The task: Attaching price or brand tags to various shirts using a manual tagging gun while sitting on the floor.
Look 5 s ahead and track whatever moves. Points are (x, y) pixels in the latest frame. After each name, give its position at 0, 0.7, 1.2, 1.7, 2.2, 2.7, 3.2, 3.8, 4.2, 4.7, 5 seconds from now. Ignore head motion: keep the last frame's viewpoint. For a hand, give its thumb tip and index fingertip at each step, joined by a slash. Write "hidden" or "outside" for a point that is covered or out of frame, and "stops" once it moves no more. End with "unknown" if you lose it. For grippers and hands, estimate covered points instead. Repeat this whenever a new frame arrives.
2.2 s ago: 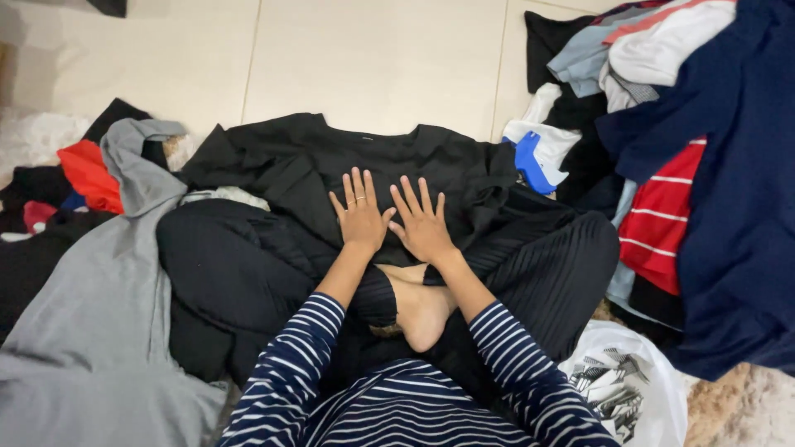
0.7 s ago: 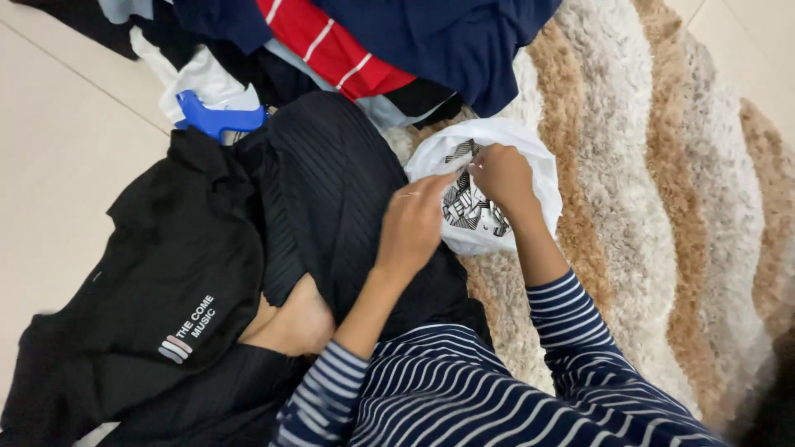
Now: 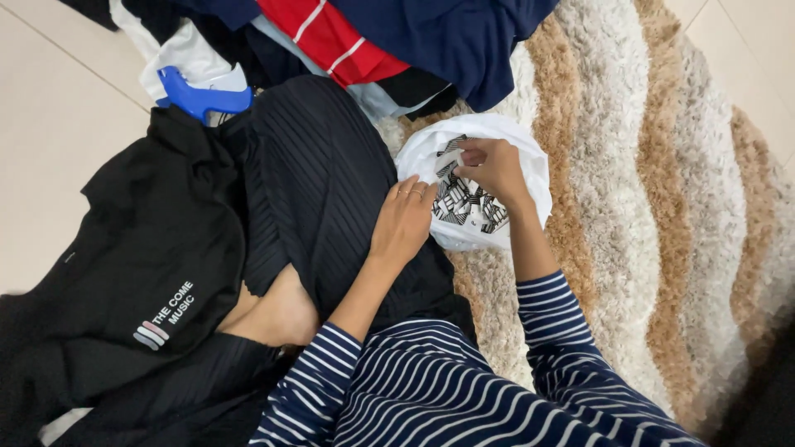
black printed T-shirt: (124, 279) (124, 279) (124, 279) (124, 279) (124, 279) (124, 279) (124, 279) (124, 279) (124, 279) (118, 283) (112, 304)
blue tagging gun: (201, 97) (201, 97) (201, 97) (187, 107) (159, 106) (136, 236) (183, 272) (169, 278) (167, 264) (166, 267) (166, 260)
black-and-white striped tag: (450, 160) (434, 180) (225, 238) (147, 307) (143, 302) (151, 299) (149, 293) (142, 307) (131, 292) (126, 292) (119, 294)
left hand: (428, 203)/(435, 185) (437, 195)/(426, 174) (215, 254)/(212, 249) (128, 316)/(131, 311) (132, 310)/(123, 303) (144, 304)/(129, 300) (148, 296)/(133, 291) (154, 296)/(144, 293) (56, 290)/(57, 294) (42, 280)/(29, 289) (55, 326)/(23, 321)
right hand: (458, 173)/(460, 146) (446, 163)/(442, 148) (264, 226)/(265, 216) (214, 138)/(177, 100) (174, 137)/(117, 80) (125, 280)/(78, 229) (161, 309)/(159, 297) (150, 316)/(137, 308) (149, 300)/(152, 299) (146, 301)/(150, 303) (141, 295)/(139, 286)

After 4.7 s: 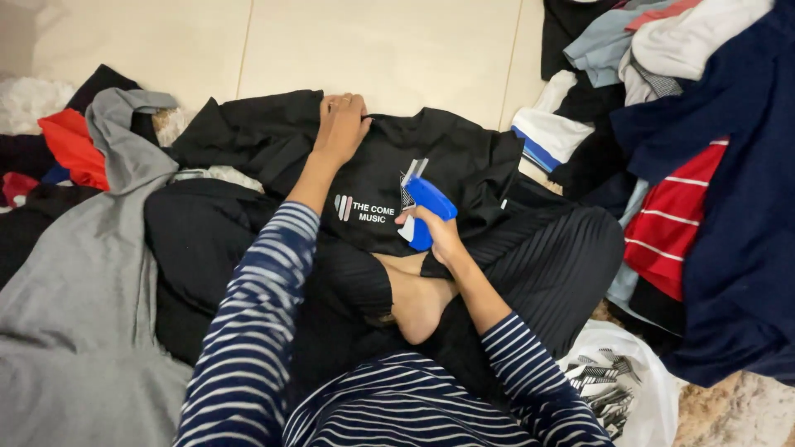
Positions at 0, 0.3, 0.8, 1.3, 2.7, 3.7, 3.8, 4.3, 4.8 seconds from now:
black printed T-shirt: (373, 161) (385, 182) (368, 202) (371, 204) (381, 174) (378, 174) (375, 170) (375, 167) (376, 161)
black-and-white striped tag: (407, 191) (407, 189) (389, 202) (388, 202) (387, 199) (388, 192) stops
left hand: (370, 120)/(362, 117) (379, 167)/(376, 147) (380, 189)/(382, 172) (379, 193)/(378, 167) (378, 193)/(368, 183) (381, 179)/(383, 167) (379, 179)/(379, 169) (381, 181)/(379, 175) (383, 182)/(382, 176)
right hand: (407, 209)/(405, 211) (418, 207)/(415, 197) (401, 224)/(399, 212) (397, 222)/(396, 216) (398, 226)/(400, 204) (393, 212)/(394, 199) (391, 211)/(389, 209) (389, 205)/(386, 209) (386, 204)/(380, 212)

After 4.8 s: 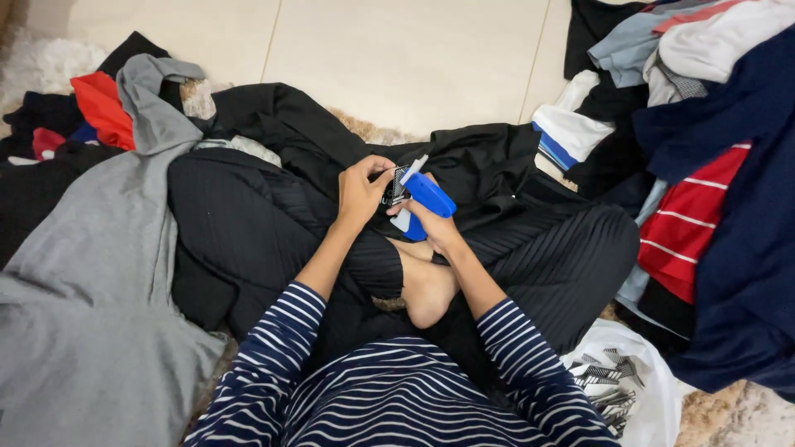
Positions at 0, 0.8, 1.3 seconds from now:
right hand: (398, 197)/(392, 204) (403, 196)/(400, 193) (398, 201)/(408, 182)

